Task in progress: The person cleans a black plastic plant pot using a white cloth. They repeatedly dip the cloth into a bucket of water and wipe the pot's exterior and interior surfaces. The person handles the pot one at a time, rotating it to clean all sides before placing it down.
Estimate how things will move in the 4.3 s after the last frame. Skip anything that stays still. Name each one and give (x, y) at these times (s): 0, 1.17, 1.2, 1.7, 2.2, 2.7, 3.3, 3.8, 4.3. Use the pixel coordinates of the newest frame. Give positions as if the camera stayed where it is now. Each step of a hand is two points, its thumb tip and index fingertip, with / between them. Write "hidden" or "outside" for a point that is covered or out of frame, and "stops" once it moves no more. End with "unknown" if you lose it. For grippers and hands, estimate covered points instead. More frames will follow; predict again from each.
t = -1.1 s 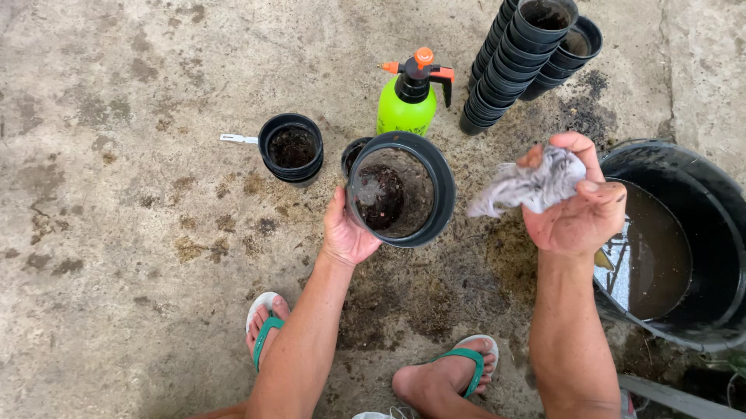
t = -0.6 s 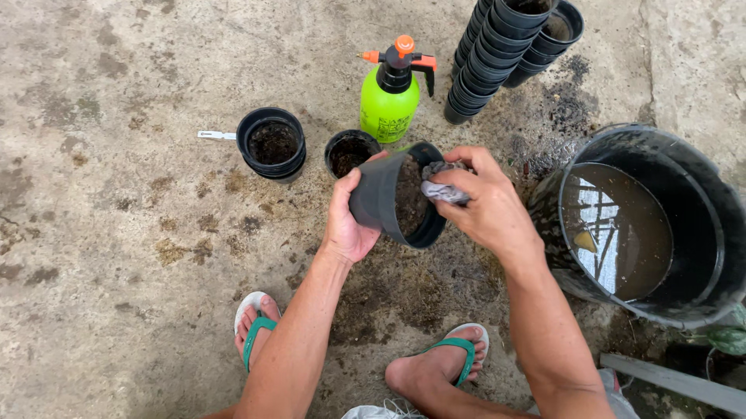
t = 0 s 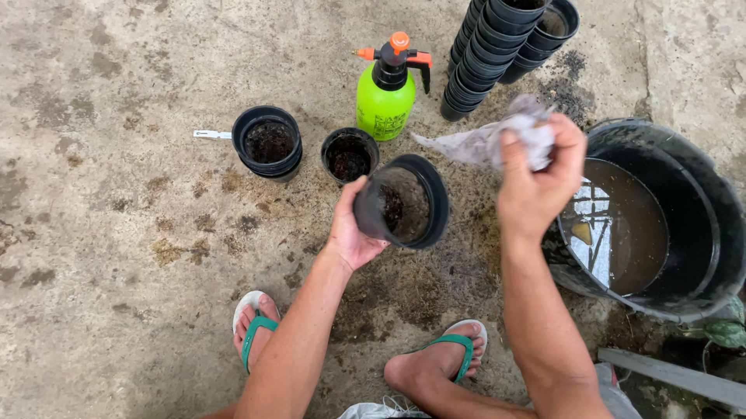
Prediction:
white cloth: (504, 140) (492, 154) (491, 153) (476, 163) (457, 223) (407, 224) (303, 244) (328, 226) (446, 184)
black plastic plant pot: (401, 203) (384, 221) (381, 221) (355, 182) (394, 201) (356, 197) (271, 221) (264, 217) (264, 217)
left hand: (360, 178)/(399, 183) (328, 175)/(386, 161) (327, 174)/(385, 161) (326, 173)/(370, 156) (344, 172)/(396, 174) (405, 249)/(407, 255) (391, 248)/(391, 253) (364, 239)/(371, 247) (337, 159)/(327, 163)
right hand: (510, 133)/(539, 126) (504, 139)/(519, 125) (503, 140)/(517, 126) (490, 146)/(500, 133) (437, 196)/(435, 175) (389, 196)/(385, 194) (294, 218)/(301, 211) (314, 200)/(317, 202) (453, 148)/(445, 151)

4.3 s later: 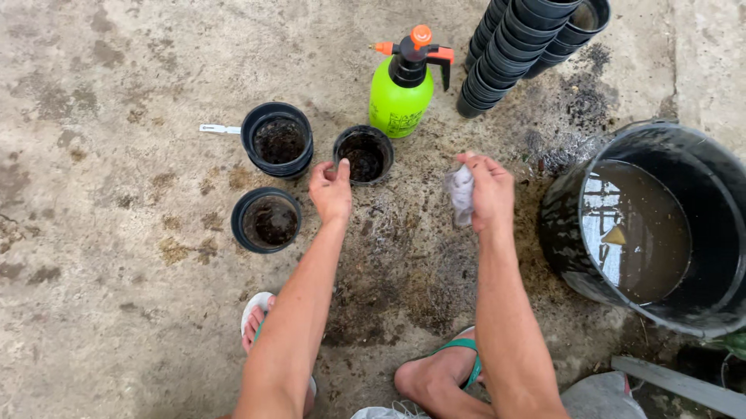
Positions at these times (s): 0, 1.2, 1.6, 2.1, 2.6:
white cloth: (460, 193) (427, 216) (468, 205) (484, 187) (480, 194)
muddy black plastic plant pot: (364, 155) (399, 191) (429, 176) (348, 166) (402, 192)
left hand: (344, 162)/(333, 165) (366, 193)/(366, 188) (354, 165)/(400, 162) (307, 155)/(335, 140) (358, 178)/(394, 171)
right hand: (469, 156)/(460, 158) (425, 194)/(429, 189) (458, 179)/(459, 176) (500, 169)/(488, 158) (479, 184)/(484, 176)

